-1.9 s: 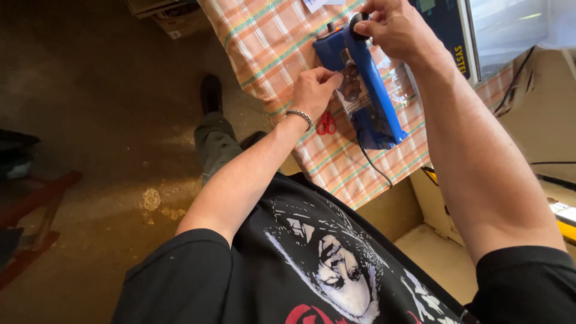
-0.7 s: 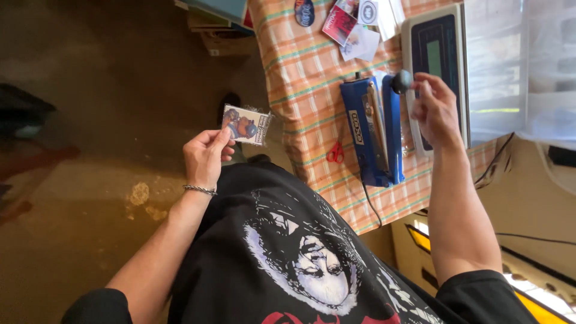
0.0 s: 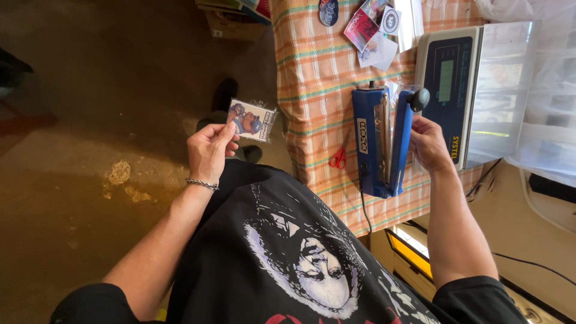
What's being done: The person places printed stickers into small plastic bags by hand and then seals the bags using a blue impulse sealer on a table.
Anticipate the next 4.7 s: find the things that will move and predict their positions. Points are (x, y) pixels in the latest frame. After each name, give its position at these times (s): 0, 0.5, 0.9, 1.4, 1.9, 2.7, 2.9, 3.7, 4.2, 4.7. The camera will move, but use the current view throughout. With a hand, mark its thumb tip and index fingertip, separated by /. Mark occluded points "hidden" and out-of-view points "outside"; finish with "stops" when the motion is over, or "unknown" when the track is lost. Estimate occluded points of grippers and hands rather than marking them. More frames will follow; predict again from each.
bagged portrait sticker: (251, 120) (265, 108) (339, 90) (355, 72) (358, 78) (354, 75) (355, 85) (361, 146) outside outside
left hand: (234, 124)/(233, 128) (249, 116)/(249, 119) (320, 104)/(314, 103) (331, 87)/(318, 91) (329, 88)/(315, 86) (323, 83)/(310, 81) (322, 92)/(310, 88) (330, 149)/(334, 124) outside outside
right hand: (399, 125)/(401, 122) (442, 155)/(465, 149) (353, 127)/(358, 105) (421, 113)/(400, 89) (436, 93)/(402, 76) (401, 109)/(397, 106) (374, 107)/(384, 100) (349, 157)/(342, 169) (350, 185)/(345, 183) (332, 140)/(332, 146)

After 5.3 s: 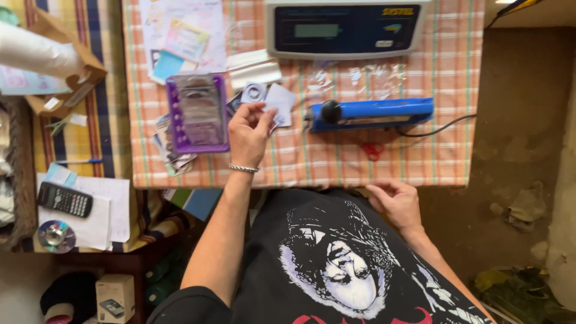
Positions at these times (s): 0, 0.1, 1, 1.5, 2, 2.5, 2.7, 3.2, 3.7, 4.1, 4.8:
clear plastic bag: hidden hidden hidden hidden hidden hidden hidden hidden hidden (258, 54) (270, 22)
left hand: (273, 111)/(267, 105) (281, 102)/(274, 92) (347, 79)/(346, 81) (376, 67)/(372, 64) (370, 112)/(370, 103) (369, 109)/(371, 96) (360, 106)/(363, 95) (344, 55)/(356, 43) (259, 58)/(252, 49) (269, 66)/(274, 66) (236, 40)/(231, 36)
right hand: (364, 189)/(368, 186) (385, 181)/(387, 188) (432, 214)/(435, 228) (419, 203)/(419, 216) (418, 202)/(418, 213) (418, 204)/(418, 214) (419, 204)/(419, 214) (417, 201)/(418, 212) (410, 206)/(414, 222) (405, 205)/(407, 218) (406, 187)/(408, 198)

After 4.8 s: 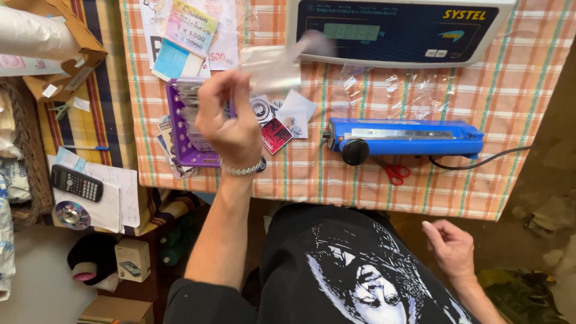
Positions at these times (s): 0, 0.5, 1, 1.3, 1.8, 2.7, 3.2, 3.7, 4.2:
clear plastic bag: (288, 56) (295, 200) (297, 214) (293, 197) (312, 221) (333, 224) (347, 203) (386, 241) (388, 243)
dark purple sticker with white back: (296, 112) (296, 112) (296, 112) (296, 112) (296, 112) (296, 112) (296, 112) (296, 112) (289, 151)
left hand: (243, 80)/(236, 74) (292, 212)/(281, 222) (273, 235)/(272, 212) (236, 208)/(223, 209) (306, 215)/(309, 212) (330, 233)/(322, 222) (286, 206)/(282, 203) (291, 110)/(305, 97) (265, 174)/(281, 175)
right hand: (426, 227)/(425, 238) (297, 206)/(298, 153) (323, 196)/(324, 201) (384, 174)/(366, 168) (326, 212)/(313, 207) (362, 224)/(367, 215) (415, 234)/(410, 226) (456, 272)/(461, 267) (439, 231)/(408, 202)

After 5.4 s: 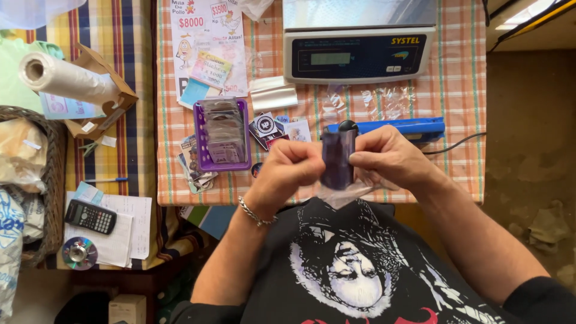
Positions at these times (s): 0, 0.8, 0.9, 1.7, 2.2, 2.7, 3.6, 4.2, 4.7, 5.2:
clear plastic bag: (349, 187) (398, 168) (395, 154) (354, 188) (362, 182) (353, 170) stops
dark purple sticker with white back: (337, 160) (364, 165) (359, 166) (279, 168) (348, 212) (331, 210) (316, 180) (316, 180) (316, 180) (314, 185)
red square sticker: (281, 148) (281, 148) (281, 148) (281, 148) (281, 148) (281, 148) (294, 165) (343, 196) (359, 200) (346, 188)
left hand: (331, 163)/(324, 172) (343, 162)/(342, 165) (340, 164)/(336, 168) (268, 174)/(268, 174) (341, 211)/(335, 209) (322, 204)/(324, 197) (292, 162)/(287, 162) (274, 147)/(290, 120) (284, 129)/(285, 127) (301, 185)/(307, 169)
right hand: (349, 158)/(358, 168) (416, 152)/(419, 127) (431, 143)/(432, 121) (371, 183)/(374, 183) (380, 182)/(382, 178) (358, 209)/(361, 189) (337, 201)/(336, 196) (349, 197)/(348, 198) (366, 203)/(364, 206) (355, 197)/(356, 197)

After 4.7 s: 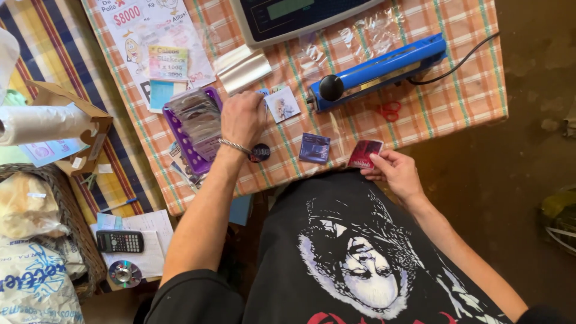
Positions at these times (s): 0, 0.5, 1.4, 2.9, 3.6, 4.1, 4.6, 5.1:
clear plastic bag: (344, 126) (344, 126) (344, 126) (344, 126) (344, 126) (377, 120) (494, 171) (517, 191)
dark purple sticker with white back: (314, 148) (315, 151) (322, 126) (299, 183) (324, 159) (323, 151) (445, 126) (472, 171)
red square sticker: (365, 154) (348, 145) (335, 145) (284, 124) (262, 95) stops
left hand: (263, 103)/(263, 101) (302, 154)/(303, 136) (310, 126)/(308, 120) (285, 183)/(282, 176) (312, 165)/(310, 160) (315, 161)/(311, 153) (464, 141)/(483, 131) (462, 161)/(445, 159)
right hand: (372, 156)/(371, 159) (359, 153)/(360, 151) (345, 153)/(348, 152) (295, 139)/(296, 132) (400, 126)/(421, 113) (403, 124)/(401, 119) (468, 103)/(468, 123) (483, 102)/(480, 96)

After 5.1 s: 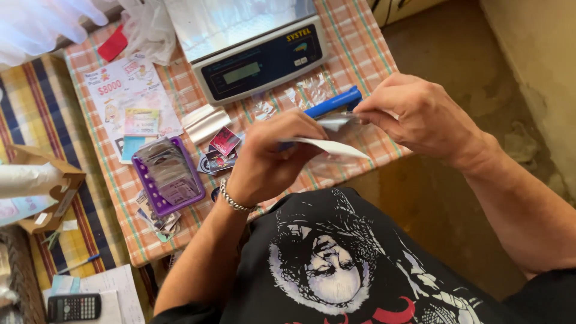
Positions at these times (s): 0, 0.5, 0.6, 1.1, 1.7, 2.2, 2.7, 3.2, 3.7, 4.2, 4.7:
clear plastic bag: (335, 144) (320, 140) (316, 144) (269, 180) (235, 157) (297, 117) (322, 114) (319, 122) (296, 119) (302, 114) (297, 118)
dark purple sticker with white back: (328, 147) (315, 148) (306, 153) (228, 227) (195, 185) (289, 83) (313, 100) (317, 128) (201, 56) (286, 70) (289, 97)
left hand: (324, 142)/(321, 147) (304, 144)/(304, 147) (296, 149)/(299, 152) (230, 216)/(240, 202) (193, 174)/(200, 179) (289, 92)/(292, 87) (305, 110)/(305, 114) (315, 139)/(303, 144) (189, 76)/(187, 82) (275, 89)/(265, 49) (280, 93)/(281, 95)
right hand: (362, 117)/(358, 113) (340, 106)/(334, 107) (333, 115)/(327, 116) (301, 162)/(288, 167) (263, 155)/(258, 145) (313, 87)/(305, 86) (334, 95)/(323, 100) (335, 114)/(332, 120) (304, 107)/(296, 105) (310, 97)/(312, 98) (299, 95)/(302, 96)

